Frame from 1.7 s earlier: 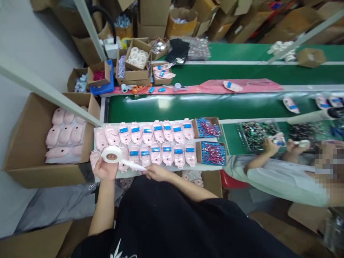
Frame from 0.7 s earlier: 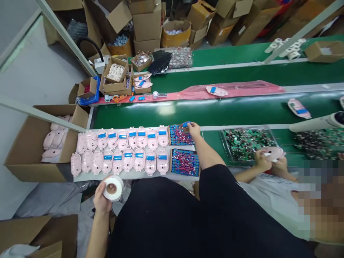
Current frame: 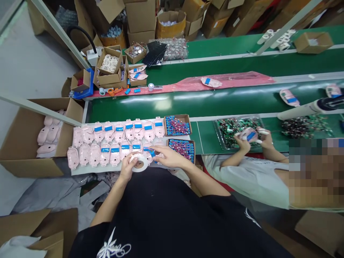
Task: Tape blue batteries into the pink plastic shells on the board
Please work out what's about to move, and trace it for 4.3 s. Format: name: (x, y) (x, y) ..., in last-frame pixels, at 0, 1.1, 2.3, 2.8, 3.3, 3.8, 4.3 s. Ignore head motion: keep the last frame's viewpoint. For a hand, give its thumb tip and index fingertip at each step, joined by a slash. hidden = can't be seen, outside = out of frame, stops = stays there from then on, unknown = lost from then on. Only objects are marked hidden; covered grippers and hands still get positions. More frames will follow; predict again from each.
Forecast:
white tape roll: (139, 163) (63, 177) (92, 140) (87, 142) (88, 144) (89, 147) hidden
blue battery: (152, 153) (83, 131) (83, 128) (85, 128) (86, 128) (85, 134) (86, 135)
left hand: (137, 157)/(140, 154) (59, 170)/(65, 170) (93, 135)/(94, 135) (90, 137)/(91, 140) unknown
right hand: (152, 160)/(146, 149) (88, 134)/(90, 132) (87, 130)/(92, 128) unknown

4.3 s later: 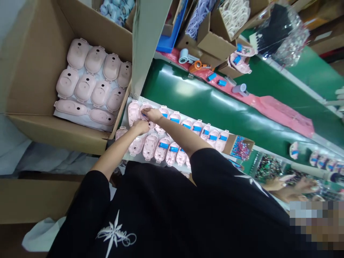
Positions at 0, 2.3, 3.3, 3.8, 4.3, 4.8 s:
white tape roll: hidden outside (245, 222) (156, 191) (112, 188) (113, 192)
blue battery: hidden hidden (264, 217) (169, 178) (150, 142) (149, 142)
left hand: (149, 128)/(148, 126) outside (257, 222)/(235, 205) (162, 187)/(152, 178) (113, 182)/(111, 175) (115, 185)/(113, 179)
right hand: (147, 115)/(142, 113) (250, 136)/(247, 137) (258, 227)/(245, 202) (169, 181)/(165, 165) (150, 146)/(148, 140) (151, 144)/(148, 141)

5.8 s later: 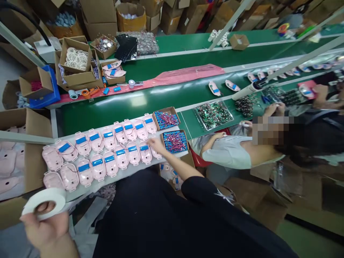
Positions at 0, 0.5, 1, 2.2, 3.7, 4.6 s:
white tape roll: (45, 205) (88, 220) (130, 174) (20, 232) (9, 204) (115, 191)
blue battery: hidden (163, 114) (171, 120) (61, 174) (68, 173) (68, 173)
left hand: (27, 211)/(44, 209) (77, 230)/(79, 229) (129, 172)/(122, 168) (12, 227)/(25, 221) outside/(7, 204) (111, 190)/(106, 185)
right hand: (145, 142)/(145, 143) (161, 114)/(161, 113) (172, 118)/(169, 115) (63, 178)/(64, 171) (100, 173)/(104, 175) (176, 104)/(174, 104)

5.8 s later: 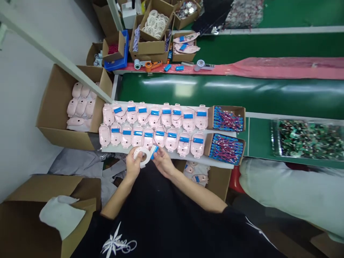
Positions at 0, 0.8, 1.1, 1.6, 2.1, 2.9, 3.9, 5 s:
white tape roll: (141, 156) (64, 161) (68, 161) (69, 161) (67, 155) (108, 129) (253, 136) (179, 145)
blue battery: (155, 152) (95, 134) (103, 134) (104, 134) (106, 134) (104, 129) stops
blue battery: hidden hidden hidden hidden hidden hidden (245, 128) (185, 142)
left hand: (143, 150)/(142, 147) (72, 157)/(79, 155) (74, 157)/(81, 156) (73, 157)/(79, 156) (72, 153)/(77, 152) (103, 131)/(107, 129) (192, 139)/(184, 139) (171, 148)/(169, 142)
right hand: (154, 152)/(156, 141) (91, 134)/(97, 130) (105, 137)/(104, 134) (107, 134)/(105, 134) (108, 135)/(106, 133) (132, 155)/(132, 152) (254, 109)/(244, 118) (185, 142)/(179, 137)

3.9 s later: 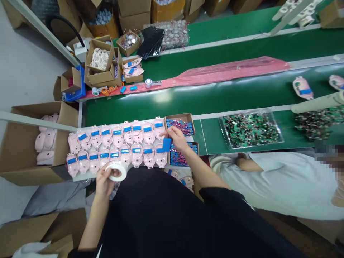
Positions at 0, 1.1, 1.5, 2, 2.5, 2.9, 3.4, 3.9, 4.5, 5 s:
white tape roll: (115, 172) (103, 178) (58, 175) (37, 184) (41, 184) (39, 173) (86, 163) (181, 147) stops
blue battery: (167, 144) (109, 172) (68, 166) (74, 142) (78, 144) (76, 142) (74, 140) stops
left hand: (112, 169)/(114, 167) (99, 179)/(103, 172) (49, 174)/(59, 170) (32, 181)/(40, 179) (35, 181)/(42, 181) (40, 171)/(46, 169) (79, 163)/(85, 157) (132, 164)/(131, 165) (141, 169)/(139, 171) (149, 165)/(148, 166)
right hand: (168, 129)/(167, 134) (109, 172)/(111, 165) (66, 164)/(75, 156) (76, 144)/(75, 141) (79, 143)/(80, 142) (73, 143)/(75, 142) (81, 171)/(88, 163) (180, 159)/(179, 161) (156, 167)/(158, 168) (155, 161)/(157, 168)

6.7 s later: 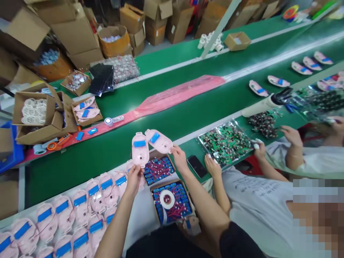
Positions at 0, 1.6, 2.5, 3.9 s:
pink shell with battery: (160, 141) hidden outside outside
pink shell with battery: (140, 150) hidden hidden outside

